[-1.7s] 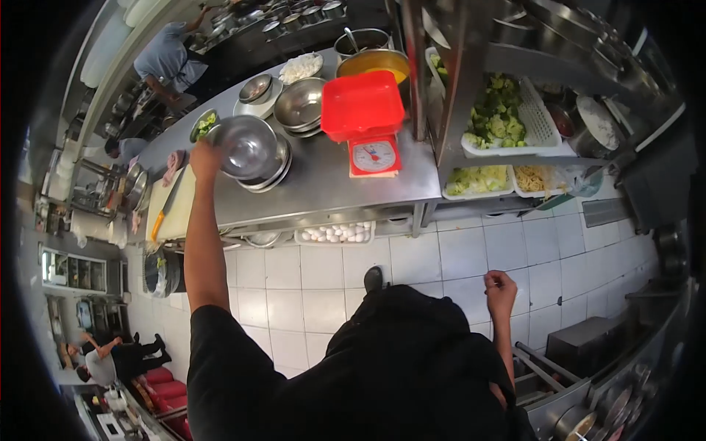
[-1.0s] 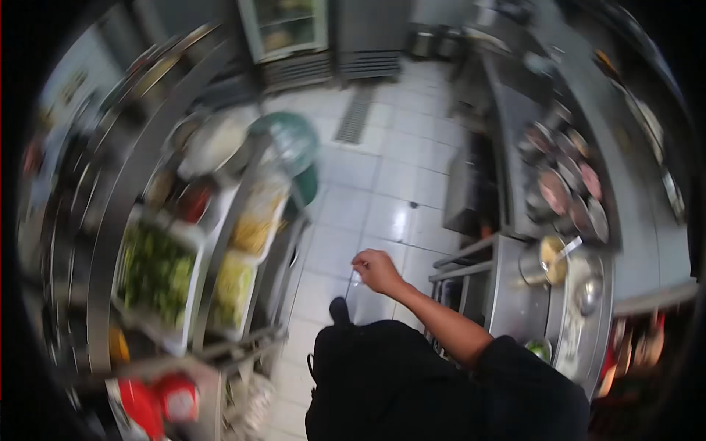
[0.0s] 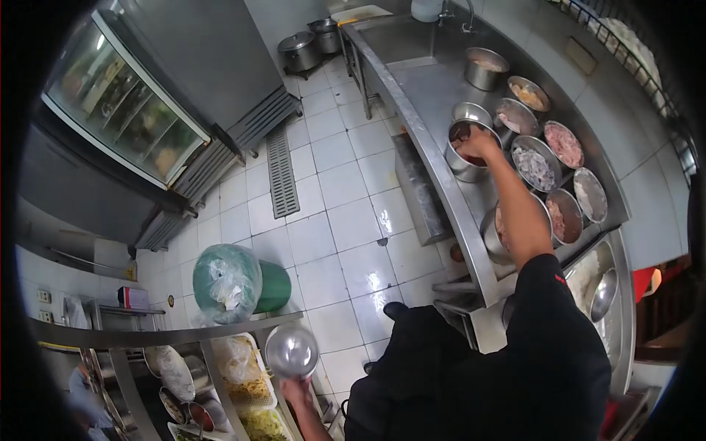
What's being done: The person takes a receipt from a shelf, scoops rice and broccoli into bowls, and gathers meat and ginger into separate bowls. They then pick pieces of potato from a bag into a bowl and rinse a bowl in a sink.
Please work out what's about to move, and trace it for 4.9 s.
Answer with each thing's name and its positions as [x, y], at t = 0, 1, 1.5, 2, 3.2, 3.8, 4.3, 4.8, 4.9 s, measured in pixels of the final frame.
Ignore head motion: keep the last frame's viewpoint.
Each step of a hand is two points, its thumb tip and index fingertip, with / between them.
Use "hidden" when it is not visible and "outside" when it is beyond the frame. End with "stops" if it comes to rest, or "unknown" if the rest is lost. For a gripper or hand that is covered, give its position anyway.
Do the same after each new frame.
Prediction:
small steel mixing bowl: [291, 352] [454, 192] [352, 327] outside outside outside [268, 412] [332, 278] [346, 271]
handful of raw meat slices: hidden [485, 134] [352, 332] outside outside outside [280, 410] [338, 282] [349, 275]
small clump of raw meat slices: hidden hidden hidden hidden hidden hidden [467, 146] [486, 139] [488, 138]
left hand: [297, 374]/[290, 369] [440, 210]/[430, 209] [344, 353]/[332, 351] outside outside outside [284, 440]/[277, 435] [319, 313]/[310, 316] [330, 304]/[320, 307]
right hand: [463, 143]/[473, 135] [484, 146]/[480, 132] [371, 271]/[372, 268] [325, 430]/[323, 430] [349, 413]/[347, 413] [456, 170]/[455, 170] [470, 156]/[470, 147] [488, 135]/[488, 136] [491, 134]/[488, 135]

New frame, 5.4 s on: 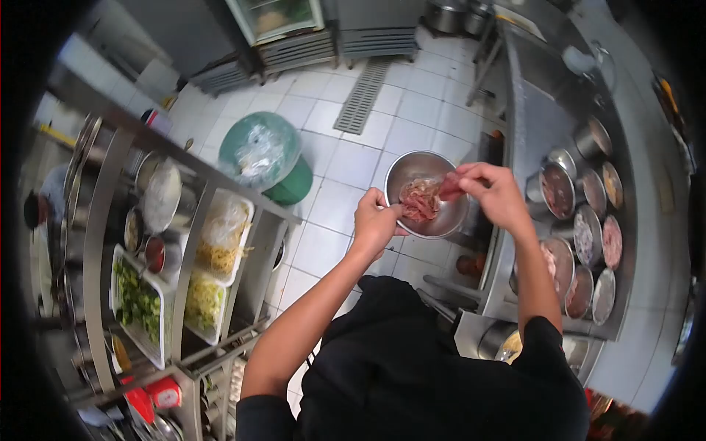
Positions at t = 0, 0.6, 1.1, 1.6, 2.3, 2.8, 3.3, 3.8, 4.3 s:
small steel mixing bowl: [426, 194] [208, 376] [131, 418] [133, 412] [131, 412] [145, 419] [159, 425] [195, 393] [178, 352]
handful of raw meat slices: [418, 201] [215, 377] [133, 416] [138, 410] hidden hidden [167, 425] [200, 389] [185, 354]
small clump of raw meat slices: [450, 186] [227, 261] [212, 349] [206, 374] [177, 383] hidden hidden hidden hidden
left hand: [402, 207]/[386, 206] [218, 400]/[215, 399] [138, 428]/[137, 425] [137, 421]/[143, 418] [140, 420]/[141, 414] unknown
right hand: [468, 178]/[468, 180] [218, 241]/[215, 247] [198, 339]/[202, 339] [190, 366]/[194, 366] [166, 375]/[170, 378] unknown

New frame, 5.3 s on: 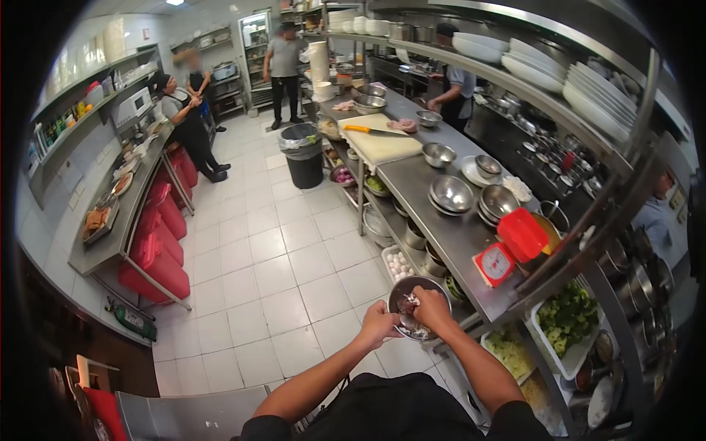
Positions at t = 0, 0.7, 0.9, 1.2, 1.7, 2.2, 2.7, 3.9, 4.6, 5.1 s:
small steel mixing bowl: [419, 308] [356, 201] [322, 181] [301, 157] [322, 122] [328, 102] [339, 96] [381, 106] [381, 82] [381, 82]
handful of raw meat slices: [409, 309] [352, 212] [318, 191] [297, 163] [317, 128] [326, 105] [337, 97] [382, 107] [383, 96] [384, 85]
left hand: [400, 318]/[393, 313] [341, 234]/[332, 232] [312, 216]/[304, 214] [296, 188]/[290, 185] [314, 147]/[311, 145] [316, 119]/[315, 117] [333, 112]/[333, 109] [377, 108]/[379, 110] [395, 134]/[397, 136] [438, 170]/[437, 172]
right hand: [418, 307]/[417, 299] [350, 224]/[344, 219] [329, 211]/[324, 204] [308, 182]/[307, 177] [326, 148]/[327, 146] [331, 123]/[332, 122] [343, 112]/[345, 111] [347, 148]/[350, 150] [363, 183]/[366, 186] [347, 225]/[350, 228]

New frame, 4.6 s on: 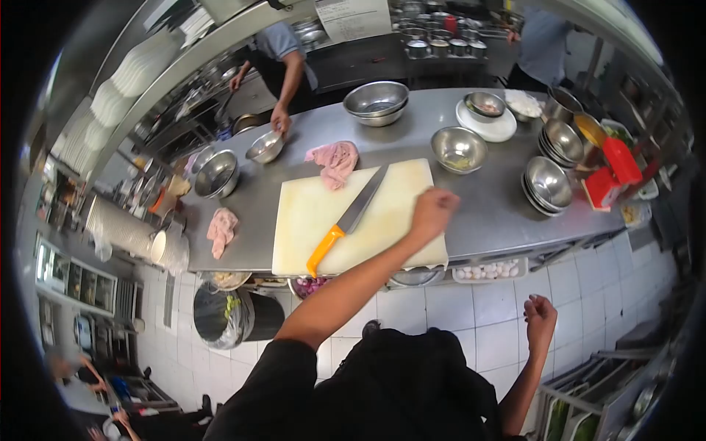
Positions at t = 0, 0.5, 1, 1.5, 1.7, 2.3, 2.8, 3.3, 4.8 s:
steel mixing bowl: [548, 183] [548, 183] [548, 183] [548, 183] [548, 183] [548, 183] [548, 183] [548, 183] [560, 172]
handful of raw meat slices: [270, 159] [276, 141] [276, 141] hidden hidden hidden hidden hidden hidden
white paper receipt: [353, 19] [353, 19] [353, 19] [358, 30] [358, 32] [357, 34] [357, 32] [350, 17] [350, 17]
left hand: [454, 199]/[452, 198] [531, 180]/[518, 179] [339, 48]/[325, 46] [334, 7]/[332, 16] [336, 8]/[333, 19] [335, 8]/[337, 22] [335, 7]/[335, 21] [473, 128]/[458, 123] [555, 167]/[557, 159]
right hand: [528, 303]/[529, 298] [551, 336]/[552, 332] [545, 341]/[545, 339] [531, 318]/[531, 314] [532, 326]/[531, 323] [531, 331]/[531, 327] [531, 329]/[531, 325] [527, 331]/[526, 329] [524, 368]/[524, 366]

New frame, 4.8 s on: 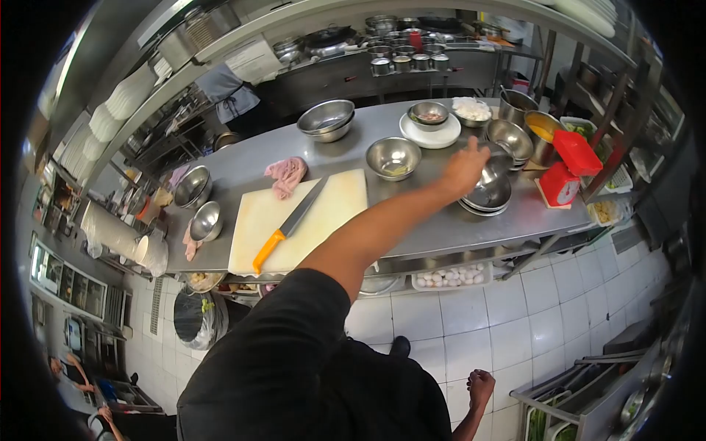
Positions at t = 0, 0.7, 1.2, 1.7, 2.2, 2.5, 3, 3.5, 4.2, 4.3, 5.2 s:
steel mixing bowl: [489, 168] [468, 232] [241, 345] [191, 371] [189, 328] [191, 314] [191, 305] [194, 309] stops
pale potato pieces: hidden hidden hidden hidden hidden [194, 278] [186, 309] stops
left hand: [477, 162]/[479, 155] [433, 249]/[422, 244] [231, 366]/[227, 366] [189, 388]/[186, 392] [184, 341]/[182, 344] [188, 326]/[186, 328] [188, 317]/[186, 319] [189, 320]/[188, 322] stops
right hand: [473, 374]/[474, 371] [482, 361]/[483, 358] [353, 338]/[355, 335] [247, 340]/[250, 336] [193, 284]/[192, 280] [195, 279]/[193, 273] [188, 291]/[192, 286] [195, 275]/[200, 266] [201, 283]/[202, 278] [206, 278]/[209, 273] [216, 268]/[219, 259]

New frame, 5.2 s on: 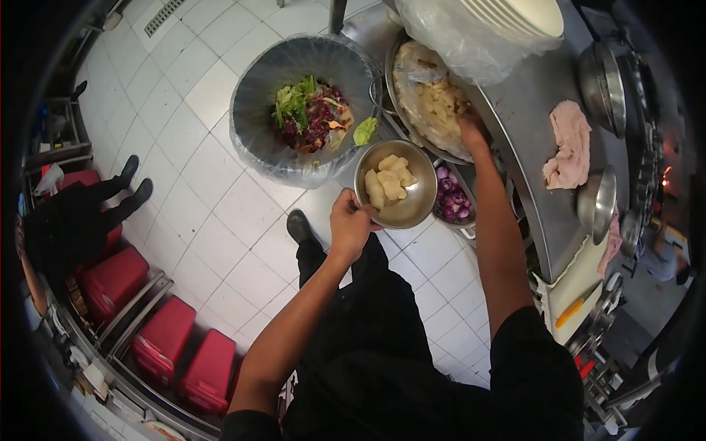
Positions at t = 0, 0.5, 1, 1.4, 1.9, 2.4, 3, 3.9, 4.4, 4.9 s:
steel mixing bowl: [395, 184] [400, 180] [397, 183] [396, 180] [401, 173] [393, 188] [395, 177] [466, 264] [643, 269] [637, 252]
pale potato pieces: [388, 181] [397, 177] [397, 181] [395, 178] [399, 171] [392, 187] [393, 176] [469, 266] [643, 270] [636, 251]
left hand: [372, 208]/[363, 206] [377, 202]/[368, 201] [373, 206]/[364, 204] [371, 204]/[365, 201] [377, 197]/[367, 195] [367, 211]/[362, 209] [372, 200]/[363, 199] [416, 281]/[411, 269] [625, 283]/[630, 274] [623, 252]/[626, 244]
right hand: [454, 115]/[466, 105] [435, 120]/[446, 107] [428, 107]/[435, 85] [425, 102]/[429, 87] [454, 144]/[451, 145] [434, 101]/[448, 97] [471, 124]/[474, 120] [533, 290]/[539, 279] [632, 331]/[641, 321] [622, 273]/[632, 260]

